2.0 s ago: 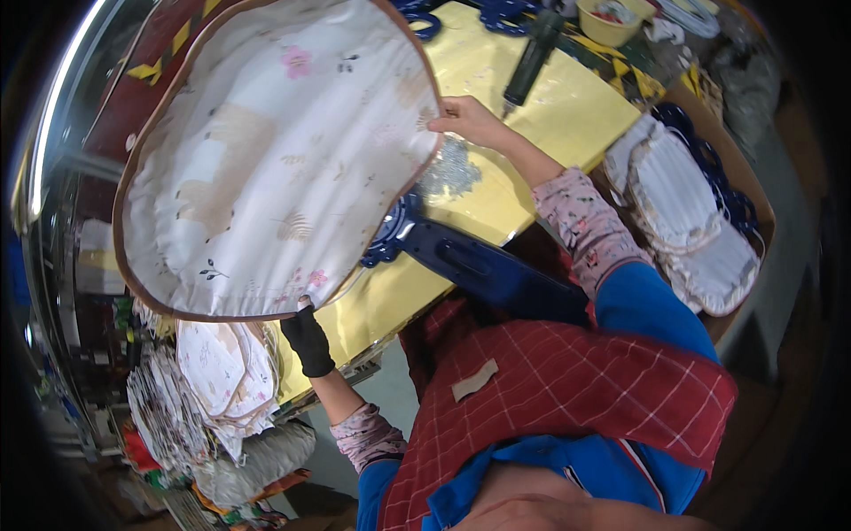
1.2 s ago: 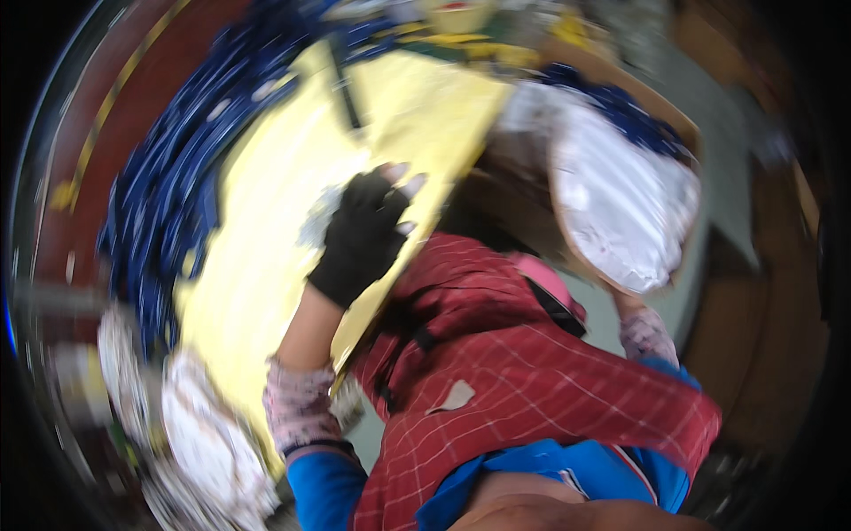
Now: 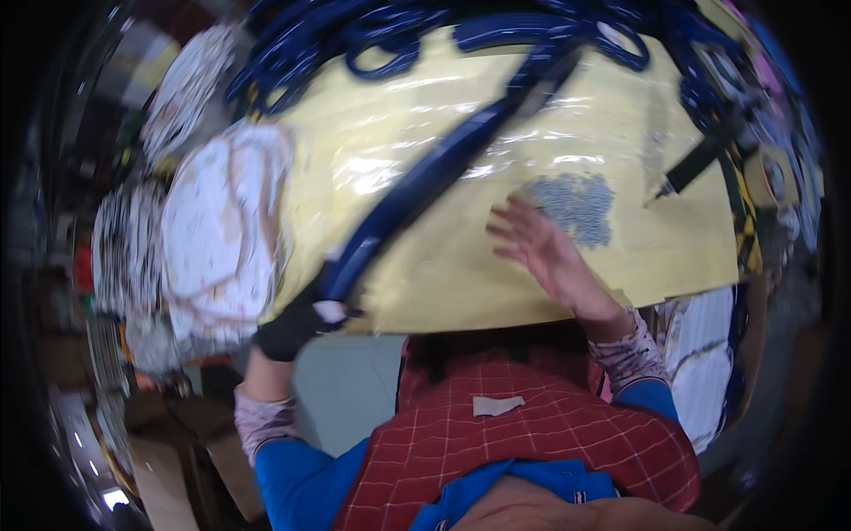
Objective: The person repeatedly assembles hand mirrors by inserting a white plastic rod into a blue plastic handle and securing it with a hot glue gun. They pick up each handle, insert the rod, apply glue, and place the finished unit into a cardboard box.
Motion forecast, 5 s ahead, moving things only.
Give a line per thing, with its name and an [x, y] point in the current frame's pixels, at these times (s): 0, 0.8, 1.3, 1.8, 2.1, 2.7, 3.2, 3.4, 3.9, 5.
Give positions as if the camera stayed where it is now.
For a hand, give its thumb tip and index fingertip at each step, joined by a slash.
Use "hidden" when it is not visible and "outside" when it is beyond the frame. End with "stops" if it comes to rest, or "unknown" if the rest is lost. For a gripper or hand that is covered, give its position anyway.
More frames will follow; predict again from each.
blue plastic ring handle: [452, 157] [650, 238] [600, 263] [589, 264] [585, 264] [516, 303] [518, 324] [523, 323] [509, 329] [512, 285]
floral fabric canopy with white rods: [206, 226] [198, 225] [411, 210] [397, 216] [393, 218] [426, 154] [474, 160] [474, 160] [463, 158] [400, 176]
left hand: [348, 304]/[354, 249] [243, 231]/[237, 223] [504, 318]/[520, 295] [488, 323]/[503, 299] [485, 319]/[499, 301] [398, 290]/[391, 264] [523, 227]/[500, 222] [522, 236]/[486, 244] [505, 231]/[479, 237] [532, 232]/[538, 229]
right hand: [548, 217]/[516, 197] [660, 274]/[625, 248] [607, 253]/[595, 263] [590, 258]/[582, 262] [583, 259]/[578, 258] [535, 304]/[550, 280] [559, 265]/[576, 244] [548, 266]/[571, 252] [535, 264]/[559, 259] [580, 240]/[584, 234]

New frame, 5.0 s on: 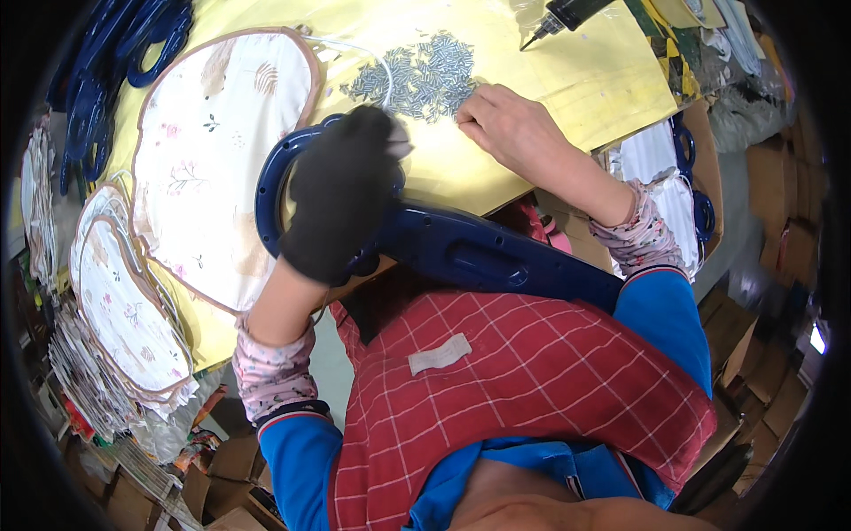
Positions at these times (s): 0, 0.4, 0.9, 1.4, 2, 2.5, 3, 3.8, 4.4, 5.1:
blue plastic ring handle: [406, 232] [406, 232] [406, 232] [387, 212] [395, 193] [394, 194] [381, 194] [382, 187] [389, 172] [640, 210]
floral fabric canopy with white rods: [219, 159] [219, 159] [219, 159] [219, 159] [219, 159] [219, 159] [219, 159] [189, 159] [143, 59] [744, 154]
dark green electric screwdriver: [572, 12] [572, 12] [572, 12] outside [492, 3] outside [202, 288] outside outside outside
left hand: [388, 151]/[392, 144] [300, 295]/[276, 295] [337, 280]/[327, 277] [408, 268]/[384, 230] [443, 224]/[468, 200] [444, 223]/[468, 197] [457, 199]/[458, 172] [300, 258]/[253, 255] [180, 248]/[179, 244] [598, 144]/[638, 105]
right hand: [463, 126]/[466, 117] [388, 126]/[381, 112] [480, 31]/[459, 6] outside [560, 40]/outside [379, 91]/[355, 46] [284, 300]/[243, 219] outside outside [555, 285]/[554, 255]

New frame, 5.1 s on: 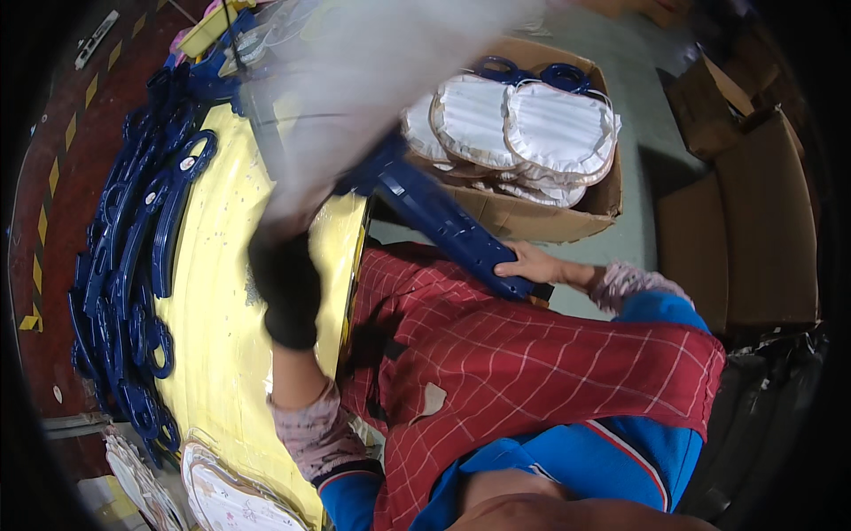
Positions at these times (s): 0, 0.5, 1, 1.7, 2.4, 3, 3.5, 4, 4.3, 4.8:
blue plastic ring handle: [406, 186] [566, 92] [570, 113] hidden hidden hidden hidden hidden hidden hidden
floral fabric canopy with white rods: [372, 80] [554, 142] [517, 165] stops
blue plastic ring handle: [173, 206] [173, 206] [193, 210] [251, 251] [320, 296] [323, 292] [310, 325] [312, 370] [294, 379] [322, 386]
floral fabric canopy with white rods: [249, 523] [249, 523] [249, 523] [249, 523] [246, 414] [249, 398] [238, 388] [234, 371] [233, 358] [237, 353]
left hand: [288, 225]/[278, 193] [251, 279]/[229, 252] [194, 279]/[169, 276] [310, 453]/[285, 443] [296, 406]/[276, 399] [323, 387]/[305, 380] [291, 426]/[282, 420] [278, 347]/[263, 332] [261, 357]/[262, 365] [266, 352]/[269, 359]
right hand: [493, 273]/[481, 256] [546, 184]/[550, 174] [546, 209]/[544, 213] [238, 246]/[236, 257] [317, 292]/[329, 293] [313, 291]/[329, 292] [313, 335]/[313, 321] [303, 307]/[289, 293] [295, 336]/[282, 318] [294, 349]/[292, 333]

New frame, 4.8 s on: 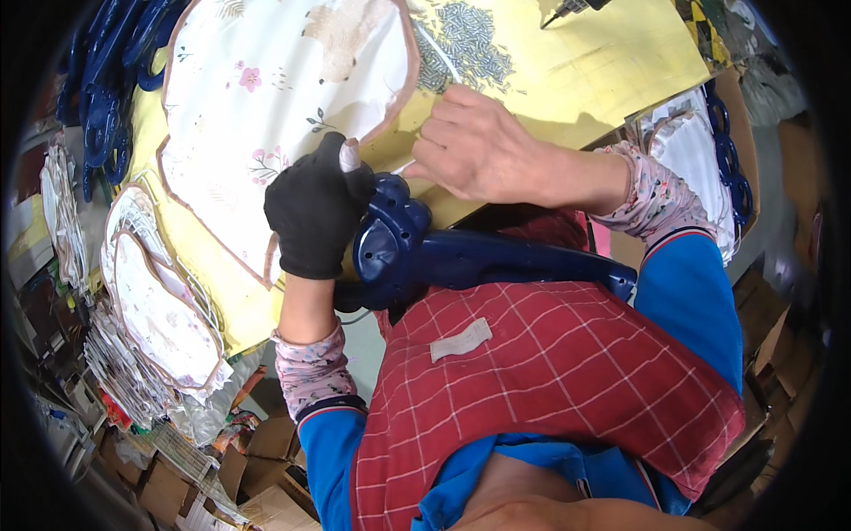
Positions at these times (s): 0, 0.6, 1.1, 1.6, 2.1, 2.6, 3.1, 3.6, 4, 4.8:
blue plastic ring handle: [432, 259] [429, 193] [429, 193] [429, 193] [429, 193] [423, 184] [422, 167] [427, 163] [425, 150] [434, 135]
floral fabric canopy with white rods: [279, 106] [245, 120] stops
dark green electric screwdriver: [578, 7] [578, 7] [578, 7] [578, 7] [578, 7] outside outside outside [262, 84] [314, 36]
left hand: [355, 142]/[347, 151] [497, 119]/[509, 104] [300, 210]/[297, 203] [348, 276]/[328, 279] [363, 253]/[363, 249] [408, 230]/[399, 196] [473, 193]/[498, 167] [476, 191]/[501, 164] [486, 166]/[490, 134] [453, 195]/[451, 163]
right hand: [413, 168]/[436, 149] [540, 134]/[537, 123] [466, 118]/[464, 108] [434, 86]/[406, 79] outside outside outside [457, 36]/outside [333, 144]/[289, 84] [362, 21]/outside

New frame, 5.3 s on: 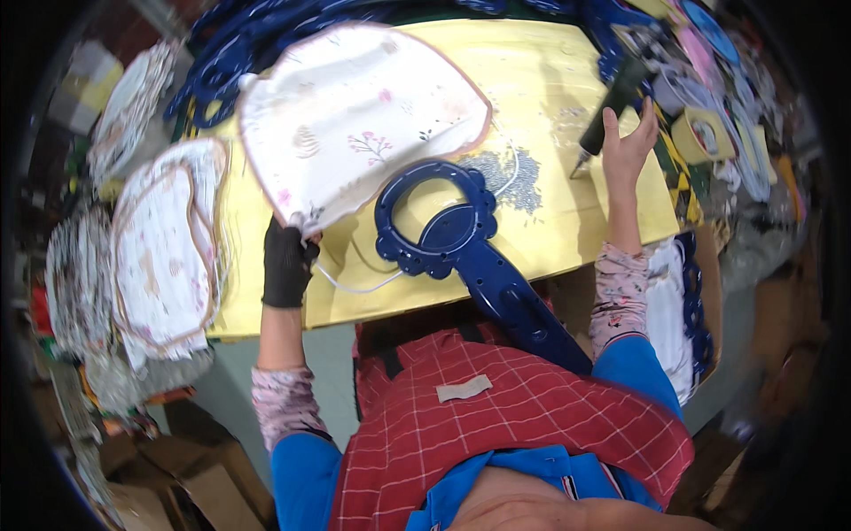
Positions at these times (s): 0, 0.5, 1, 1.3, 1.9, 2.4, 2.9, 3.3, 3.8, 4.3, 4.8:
blue plastic ring handle: [476, 262] [476, 251] [602, 320] [698, 326] [695, 353] hidden hidden hidden hidden hidden hidden
floral fabric canopy with white rods: [359, 119] [385, 71] [702, 325] [643, 350] [653, 351] [643, 303] stops
blue plastic ring handle: hidden hidden hidden hidden [335, 49] [338, 205] [401, 219] [501, 224] [499, 235] [424, 267] [415, 287]
floral fabric canopy with white rods: [162, 265] [162, 265] [162, 265] [162, 265] [162, 265] [162, 265] [153, 276] [228, 230] [308, 208] [321, 159] [337, 169]
left hand: [292, 219]/[298, 208] [305, 232]/[292, 206] [583, 243]/[603, 221] [537, 246]/[576, 225] [303, 113]/[299, 101] [238, 290]/[254, 267] [232, 304]/[218, 295] [311, 292]/[308, 265] [403, 296]/[407, 273] [302, 298]/[291, 265] [396, 203]/[386, 198]
right hand: [616, 107]/[641, 103] [529, 154]/[524, 167] [556, 384]/[551, 369] [613, 375]/[608, 372] [633, 335]/[630, 329] [459, 202]/[430, 179] [508, 232]/[503, 196] [527, 220]/[512, 229] [499, 225]/[494, 233] [439, 261]/[452, 245] [463, 228]/[466, 206]

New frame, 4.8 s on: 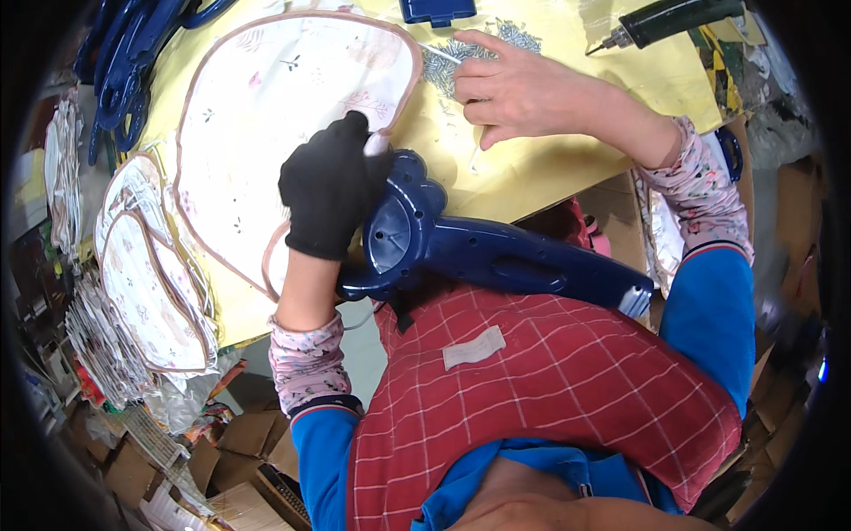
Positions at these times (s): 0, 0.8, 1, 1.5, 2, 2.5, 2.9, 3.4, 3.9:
blue plastic ring handle: [439, 248] [442, 279] [440, 281] [413, 216] [412, 217] [412, 217] [412, 217] [412, 217] [419, 208]
floral fabric canopy with white rods: [279, 126] [285, 125] [294, 129] [228, 156] stops
dark green electric screwdriver: [672, 19] [672, 19] [672, 19] [672, 19] [672, 19] [672, 19] [672, 19] [672, 19] outside
left hand: [379, 136]/[362, 134] [380, 191]/[353, 210] [374, 185]/[355, 206] [385, 103]/[376, 98] [424, 111]/[433, 92] [316, 291]/[294, 296] [355, 279]/[343, 279] [358, 275]/[356, 267] [470, 240]/[472, 200]
right hand: [481, 143]/[478, 113] [444, 197]/[464, 163] [431, 192]/[458, 179] [466, 102]/[467, 92] [457, 136]/[456, 125] [415, 121]/[391, 115] [509, 35]/[486, 17] [664, 25]/[679, 10] outside

